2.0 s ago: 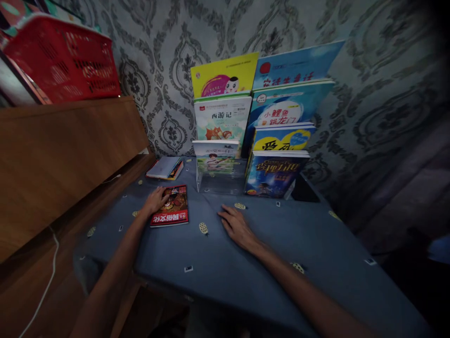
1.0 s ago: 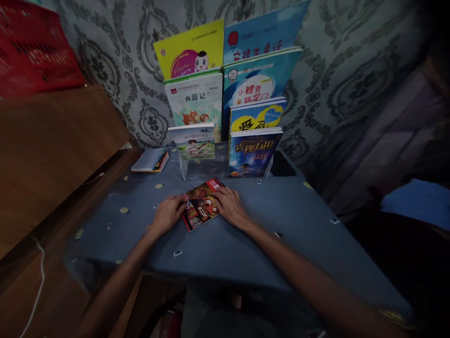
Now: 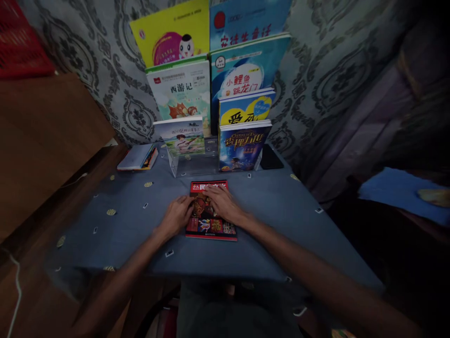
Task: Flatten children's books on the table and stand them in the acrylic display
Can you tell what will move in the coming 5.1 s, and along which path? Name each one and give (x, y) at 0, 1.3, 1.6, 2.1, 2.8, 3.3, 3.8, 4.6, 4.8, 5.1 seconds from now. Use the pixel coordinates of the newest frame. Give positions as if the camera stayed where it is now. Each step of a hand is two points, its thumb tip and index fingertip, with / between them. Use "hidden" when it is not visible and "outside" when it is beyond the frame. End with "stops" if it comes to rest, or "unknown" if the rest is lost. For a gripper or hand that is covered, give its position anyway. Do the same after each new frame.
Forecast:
red book with mask cover: (211, 209) (264, 217) stops
left hand: (192, 207)/(197, 201) (240, 207)/(239, 206) (235, 199)/(239, 193) (236, 198)/(240, 195) (234, 199)/(237, 192) (230, 214)/(244, 212) (233, 250)/(252, 250) (237, 199)/(241, 190) stops
right hand: (211, 200)/(200, 195) (262, 205)/(247, 198) (257, 202)/(243, 192) (247, 198)/(235, 186) (271, 191)/(260, 182) (269, 192)/(259, 183) (269, 192)/(259, 183) (247, 204)/(237, 194) (260, 198)/(251, 188) (274, 205)/(262, 193)

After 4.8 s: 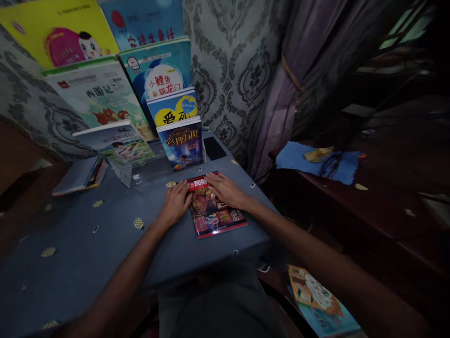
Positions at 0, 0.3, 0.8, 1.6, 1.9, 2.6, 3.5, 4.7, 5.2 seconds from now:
left hand: (190, 194)/(191, 185) (190, 195)/(192, 185) (190, 195)/(191, 186) (188, 194)/(192, 184) (188, 195)/(192, 183) (194, 198)/(191, 183) (200, 249)/(211, 236) (197, 194)/(195, 188) (196, 194)/(195, 186)
right hand: (208, 187)/(201, 180) (219, 191)/(210, 182) (237, 224)/(224, 210) (214, 198)/(205, 191) (219, 184)/(208, 179) (226, 203)/(221, 189) (210, 250)/(201, 228) (219, 180)/(214, 176) (220, 181)/(213, 175)

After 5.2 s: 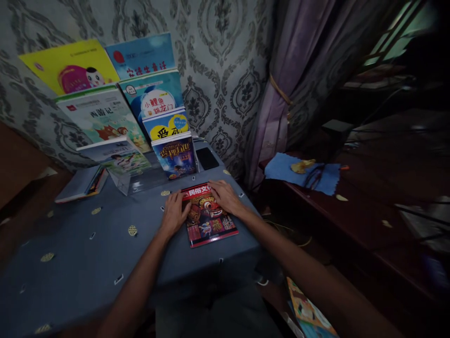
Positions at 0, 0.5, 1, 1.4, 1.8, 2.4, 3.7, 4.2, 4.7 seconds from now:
red book with mask cover: (207, 213) (206, 212) (206, 212) (206, 212) (205, 211) (196, 206) (188, 182) (187, 180) (195, 207)
left hand: (188, 202)/(187, 195) (188, 203)/(187, 196) (187, 204)/(187, 196) (184, 198)/(179, 189) (186, 201)/(184, 195) (175, 193)/(177, 189) (166, 170)/(170, 170) (162, 174)/(169, 177) (164, 213)/(171, 205)
right hand: (211, 190)/(205, 185) (212, 195)/(207, 189) (217, 203)/(211, 196) (217, 203)/(212, 195) (217, 203)/(211, 194) (209, 200)/(209, 196) (203, 179)/(203, 177) (206, 178)/(202, 176) (217, 208)/(207, 202)

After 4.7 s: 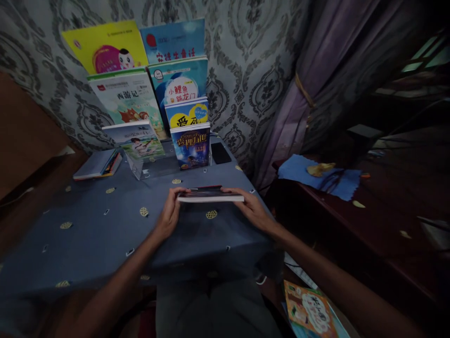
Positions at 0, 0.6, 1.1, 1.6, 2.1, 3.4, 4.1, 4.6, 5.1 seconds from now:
red book with mask cover: (210, 194) (211, 214) (210, 214) (211, 215) (209, 211) (210, 217) (209, 229) (211, 200) (185, 181)
left hand: (179, 196)/(186, 191) (194, 221)/(202, 216) (198, 225)/(202, 215) (197, 225)/(203, 213) (218, 219)/(224, 209) (215, 257)/(218, 228) (197, 268)/(203, 238) (187, 204)/(190, 195) (169, 188)/(170, 178)
right hand: (232, 198)/(221, 192) (232, 212)/(222, 211) (199, 206)/(185, 202) (219, 193)/(209, 188) (219, 194)/(210, 188) (233, 240)/(223, 221) (238, 252)/(225, 241) (234, 203)/(227, 201) (203, 185)/(199, 184)

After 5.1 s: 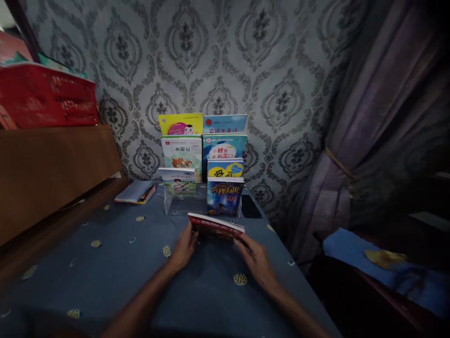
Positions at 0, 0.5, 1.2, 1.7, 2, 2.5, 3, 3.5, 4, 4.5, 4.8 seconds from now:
red book with mask cover: (215, 229) (177, 194) (178, 167) (180, 179) stops
left hand: (197, 232)/(199, 221) (166, 199)/(166, 191) (166, 174)/(167, 168) (167, 179)/(166, 176) (167, 179)/(166, 176) (168, 177)/(167, 175) (169, 177)/(166, 173) (169, 177)/(166, 173) (169, 180)/(165, 176) stops
right hand: (235, 239)/(229, 236) (195, 198)/(191, 200) (195, 171)/(192, 171) (194, 175)/(194, 176) (194, 176)/(194, 176) (195, 175)/(194, 175) (195, 177)/(194, 175) (195, 177)/(195, 174) (195, 178)/(194, 177) stops

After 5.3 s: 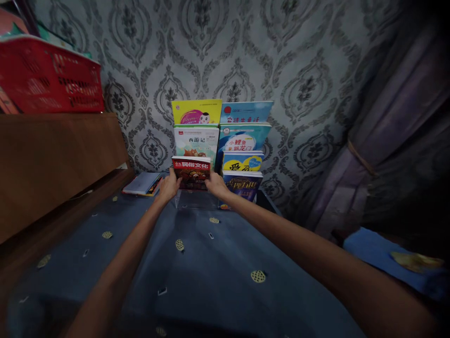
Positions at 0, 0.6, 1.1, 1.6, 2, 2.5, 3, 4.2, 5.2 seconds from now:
thin pale gray-blue book: (142, 183) (142, 183) (142, 183) (141, 182) (143, 182) (142, 182) (142, 183) (139, 190) (138, 205)
left hand: (180, 178)/(174, 173) (167, 192)/(166, 186) (148, 196)/(144, 187) (147, 193)/(142, 189) (146, 191)/(142, 191) (141, 190)/(143, 188) (148, 194)/(143, 190) (142, 202)/(145, 196) (146, 215)/(148, 212)
right hand: (208, 180)/(205, 176) (207, 220)/(198, 208) (209, 244)/(199, 235) stops

